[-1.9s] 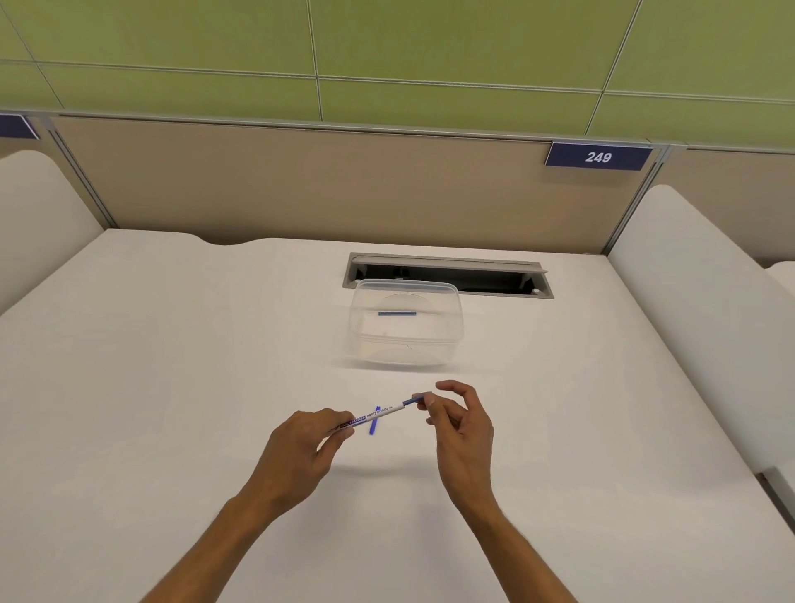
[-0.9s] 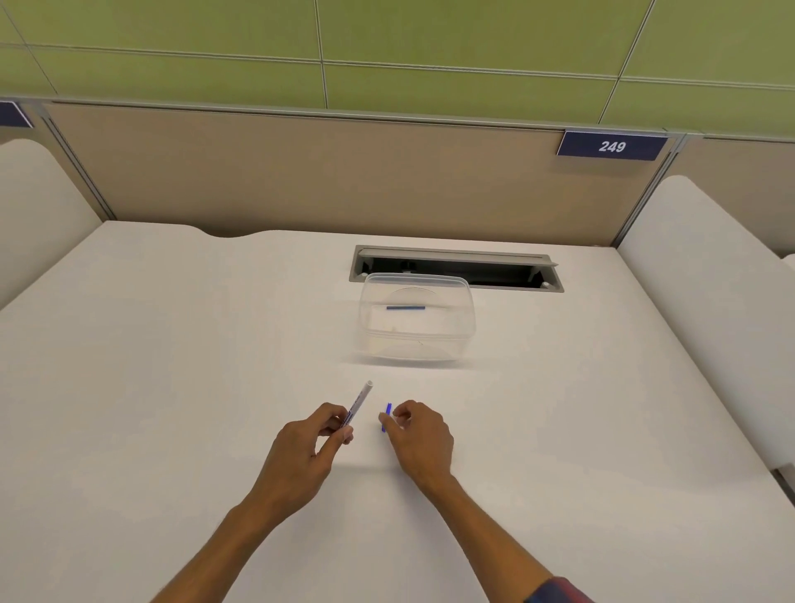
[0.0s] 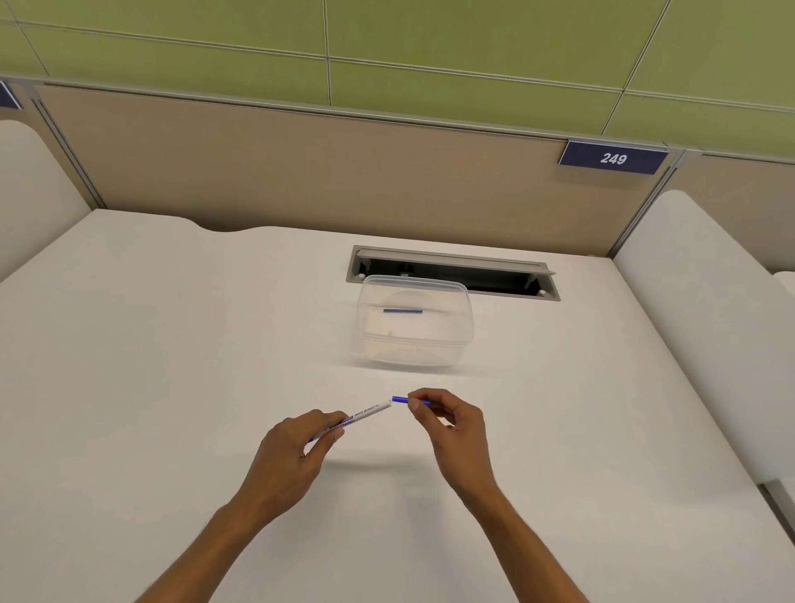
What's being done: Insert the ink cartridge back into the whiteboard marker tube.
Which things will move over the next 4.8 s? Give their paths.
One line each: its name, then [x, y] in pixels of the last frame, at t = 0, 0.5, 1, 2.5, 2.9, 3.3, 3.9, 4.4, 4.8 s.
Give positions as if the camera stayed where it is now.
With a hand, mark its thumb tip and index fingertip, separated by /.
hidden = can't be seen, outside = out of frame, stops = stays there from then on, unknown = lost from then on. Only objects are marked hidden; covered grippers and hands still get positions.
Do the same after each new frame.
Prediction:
white and blue whiteboard marker: [352, 419] [358, 421] [365, 418] [372, 425] [374, 421] [374, 422] [377, 424] [371, 419] [379, 423]
small blue ink cartridge: [407, 400] [410, 409] [414, 412] [417, 425] hidden hidden hidden hidden hidden
left hand: [336, 432]/[347, 423] [337, 433]/[350, 424] [342, 426]/[354, 425] [354, 425]/[359, 429] [356, 424]/[360, 429] [355, 423]/[359, 427] [359, 425]/[361, 430] [353, 421]/[356, 426] [361, 424]/[363, 431]
right hand: [412, 405]/[409, 404] [419, 411]/[411, 407] [423, 414]/[416, 404] [423, 413]/[418, 429] [421, 417]/[420, 436] [417, 416]/[419, 437] [424, 409]/[428, 454] [418, 420]/[415, 426] [429, 412]/[433, 448]

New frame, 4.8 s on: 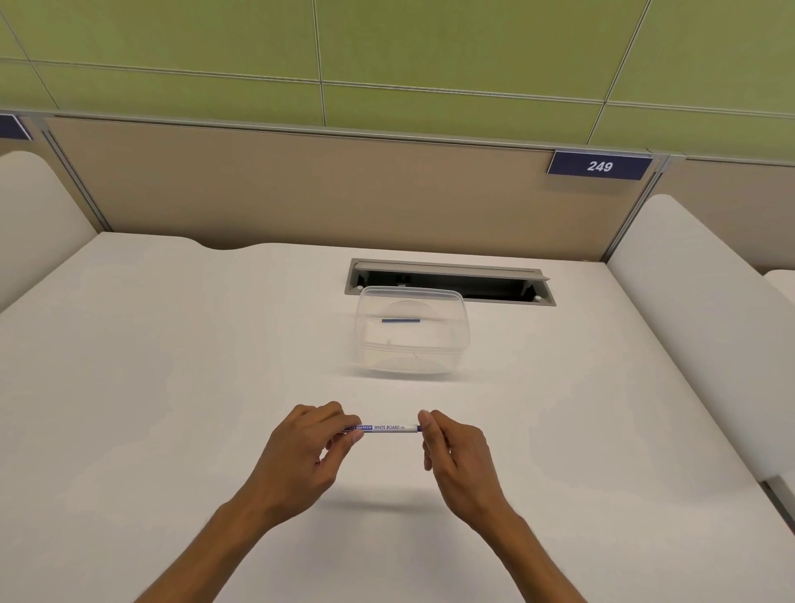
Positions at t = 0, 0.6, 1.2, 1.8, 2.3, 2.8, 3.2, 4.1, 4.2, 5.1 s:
white and blue whiteboard marker: [376, 428] [372, 420] [372, 419] [373, 424] [370, 421] [372, 419] [371, 426] [375, 408] [376, 411] [370, 409]
left hand: [359, 429]/[362, 435] [355, 420]/[360, 425] [355, 418]/[358, 426] [356, 420]/[358, 425] [356, 424]/[355, 433] [355, 422]/[352, 436] [353, 428]/[346, 431] [354, 407]/[348, 408] [354, 408]/[345, 407] [354, 410]/[343, 414]
right hand: [425, 415]/[430, 450] [423, 421]/[418, 436] [421, 417]/[419, 434] [418, 413]/[427, 458] [418, 413]/[420, 440] [422, 414]/[421, 429] [415, 420]/[426, 460] [423, 396]/[433, 438] [420, 398]/[435, 442] [421, 400]/[427, 439]

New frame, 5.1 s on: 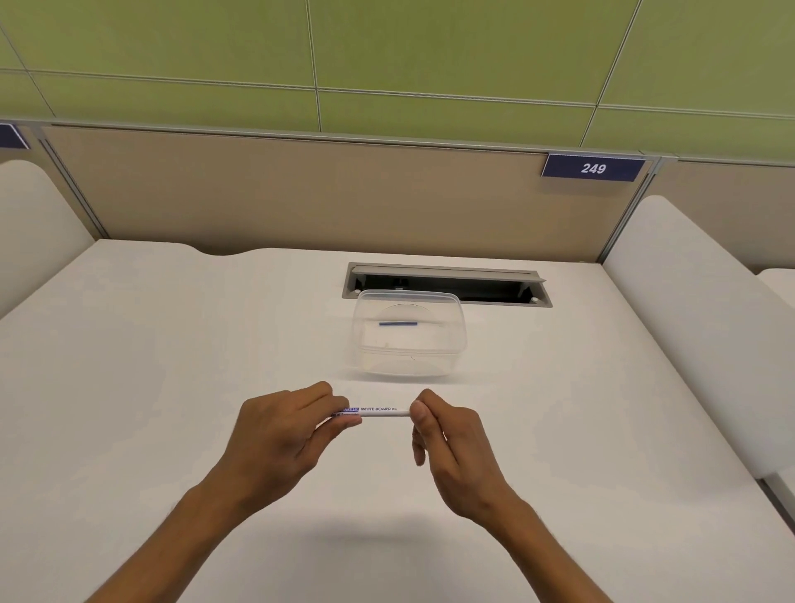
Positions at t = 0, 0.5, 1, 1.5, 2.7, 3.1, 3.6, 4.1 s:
white and blue whiteboard marker: [366, 412] [368, 409] [366, 409] [364, 403] stops
left hand: [351, 413]/[340, 417] [356, 411]/[353, 416] [353, 413]/[345, 416] [354, 410]/[347, 413] [357, 399]/[331, 409] [355, 397]/[333, 408] [356, 398]/[329, 409] [356, 398]/[330, 402]
right hand: [416, 402]/[424, 441] [421, 404]/[421, 431] [415, 397]/[428, 435] [416, 393]/[420, 425] [410, 386]/[423, 426] [409, 386]/[426, 420] [412, 393]/[417, 420] [412, 385]/[430, 425]

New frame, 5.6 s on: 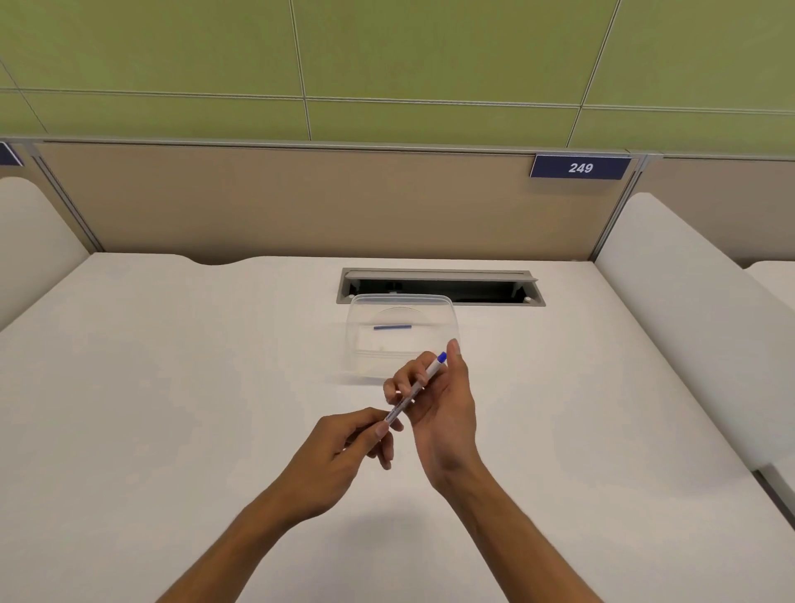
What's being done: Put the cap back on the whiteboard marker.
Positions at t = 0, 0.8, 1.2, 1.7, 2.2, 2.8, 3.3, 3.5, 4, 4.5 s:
left hand: [386, 419]/[404, 438] [350, 461]/[339, 421] [334, 479]/[321, 435] stops
right hand: [442, 340]/[423, 386] [413, 384]/[420, 423] [411, 406]/[419, 430] [413, 406]/[414, 434] [413, 406]/[416, 431] [412, 406]/[415, 433] [411, 406]/[415, 431] [410, 404]/[414, 432] [409, 400]/[418, 428] [417, 391]/[407, 403]

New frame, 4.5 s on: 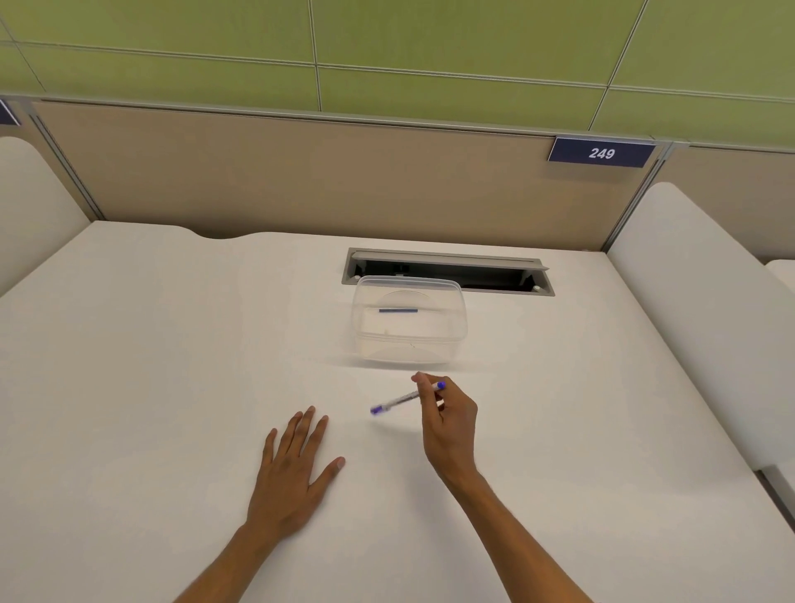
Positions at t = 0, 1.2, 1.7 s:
white and blue whiteboard marker: [407, 398] [404, 439] [401, 438]
right hand: [423, 377]/[413, 389] [399, 447]/[416, 464] [398, 435]/[410, 451]

